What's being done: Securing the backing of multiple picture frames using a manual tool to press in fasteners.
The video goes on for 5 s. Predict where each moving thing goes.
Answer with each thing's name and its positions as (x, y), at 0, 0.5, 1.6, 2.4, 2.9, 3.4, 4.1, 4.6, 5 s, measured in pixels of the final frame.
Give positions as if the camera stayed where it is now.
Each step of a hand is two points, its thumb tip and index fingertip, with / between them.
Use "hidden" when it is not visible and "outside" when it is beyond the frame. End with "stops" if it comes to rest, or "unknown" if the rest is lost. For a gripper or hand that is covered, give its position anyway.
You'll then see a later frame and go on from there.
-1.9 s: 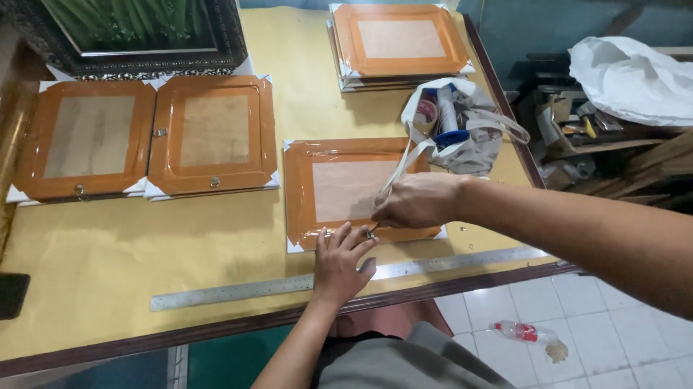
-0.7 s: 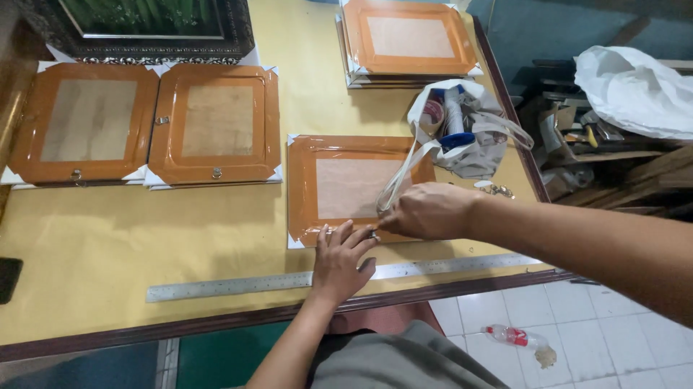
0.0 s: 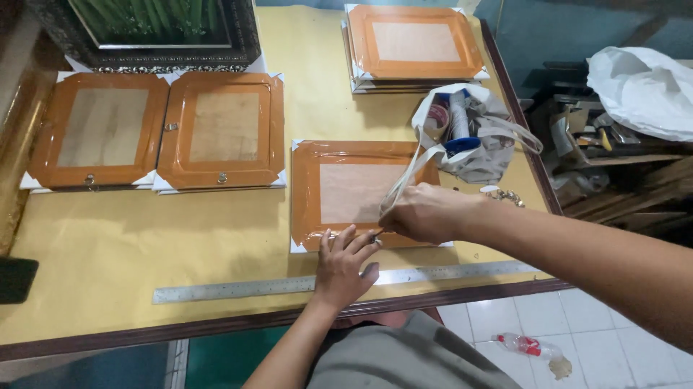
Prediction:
right hand: (385, 223)/(392, 231) (392, 232)/(382, 241) (402, 227)/(401, 213) (392, 226)/(393, 235) (369, 216)/(381, 212) (378, 222)/(389, 216) (389, 223)/(396, 218) (382, 213)/(391, 214) (397, 224)/(383, 231)

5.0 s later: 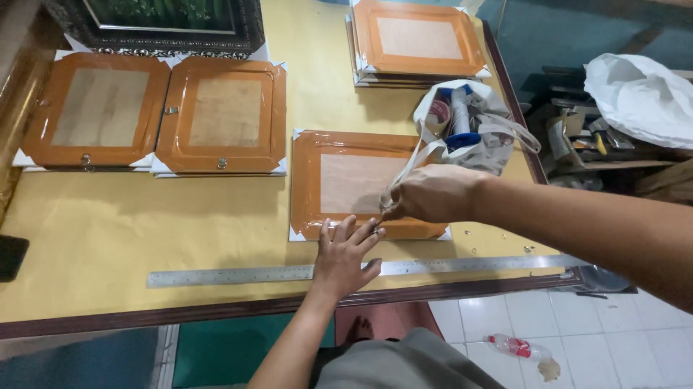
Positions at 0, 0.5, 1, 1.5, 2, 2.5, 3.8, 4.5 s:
right hand: (396, 211)/(382, 218) (395, 212)/(385, 200) (382, 204)/(402, 214) (384, 201)/(391, 208) (379, 211)/(378, 212) (406, 207)/(390, 216) (384, 207)/(393, 210) (394, 201)/(397, 205)

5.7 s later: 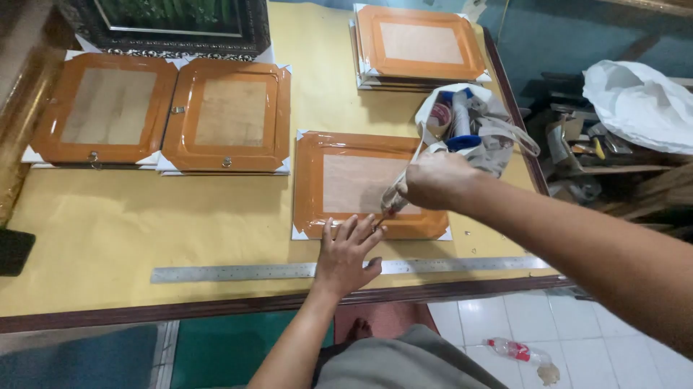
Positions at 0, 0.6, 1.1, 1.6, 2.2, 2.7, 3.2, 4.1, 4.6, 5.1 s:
right hand: (407, 189)/(418, 190) (397, 207)/(411, 204) (394, 206)/(411, 220) (400, 213)/(400, 220) (393, 217)/(399, 224) (406, 224)/(397, 228) (409, 211)/(386, 207) (393, 212)/(392, 220) (389, 219)/(383, 224) (409, 213)/(394, 218)

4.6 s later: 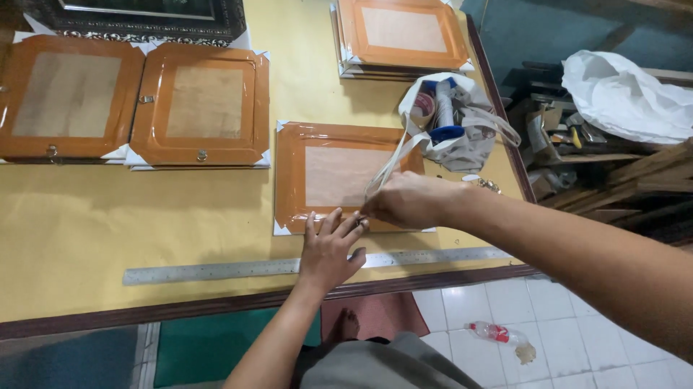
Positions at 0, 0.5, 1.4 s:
right hand: (370, 212)/(366, 217) (391, 205)/(376, 211) (379, 188)/(384, 198)

